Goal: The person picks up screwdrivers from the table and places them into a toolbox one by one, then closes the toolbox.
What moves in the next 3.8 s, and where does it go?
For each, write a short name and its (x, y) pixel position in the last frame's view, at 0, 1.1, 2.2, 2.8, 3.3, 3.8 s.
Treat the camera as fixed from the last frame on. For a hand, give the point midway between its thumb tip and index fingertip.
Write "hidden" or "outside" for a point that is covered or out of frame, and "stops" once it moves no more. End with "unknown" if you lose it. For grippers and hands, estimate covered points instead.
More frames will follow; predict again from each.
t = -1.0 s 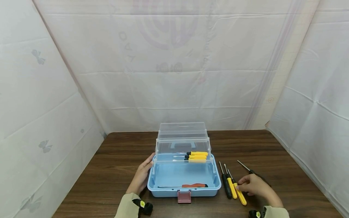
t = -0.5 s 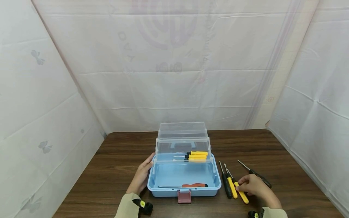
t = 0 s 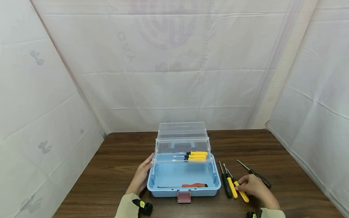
yellow-handled screwdriver: (237, 185) (237, 181) (235, 171) (230, 165) (225, 162) (221, 156)
right hand: (234, 188) (234, 185) (232, 173) (227, 168) (222, 165) (218, 158)

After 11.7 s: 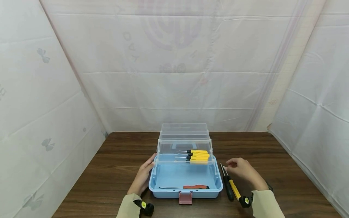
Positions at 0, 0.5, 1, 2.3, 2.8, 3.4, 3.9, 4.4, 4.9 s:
yellow-handled screwdriver: (232, 183) (232, 183) (232, 183) (233, 182) (233, 181) (234, 179) (233, 177) (233, 173) (231, 169)
right hand: (223, 168) (225, 175) (227, 180) (229, 184) (230, 184) (230, 181) (230, 179) (229, 175) (228, 172)

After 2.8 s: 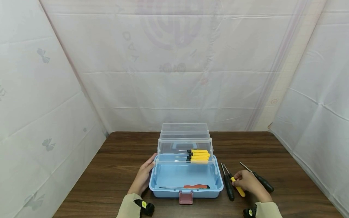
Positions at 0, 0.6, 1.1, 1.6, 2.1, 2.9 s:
yellow-handled screwdriver: (234, 180) (234, 179) (234, 176) (233, 173) (232, 169) (227, 160)
right hand: (230, 184) (230, 181) (230, 178) (230, 175) (228, 171) (224, 163)

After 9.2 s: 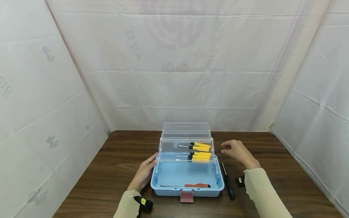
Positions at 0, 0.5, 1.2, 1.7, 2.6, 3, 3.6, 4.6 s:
black-handled screwdriver: hidden (256, 175) (256, 175) (256, 175) (257, 176) (257, 176) (256, 175) (248, 164)
right hand: (218, 150) (230, 157) (244, 167) (250, 174) unknown

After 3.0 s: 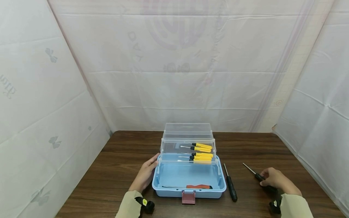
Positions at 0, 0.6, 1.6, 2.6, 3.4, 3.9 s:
black-handled screwdriver: (260, 177) (259, 176) (251, 165) (238, 152) (228, 143) hidden
right hand: (258, 182) (256, 179) (247, 169) (235, 156) (226, 148) unknown

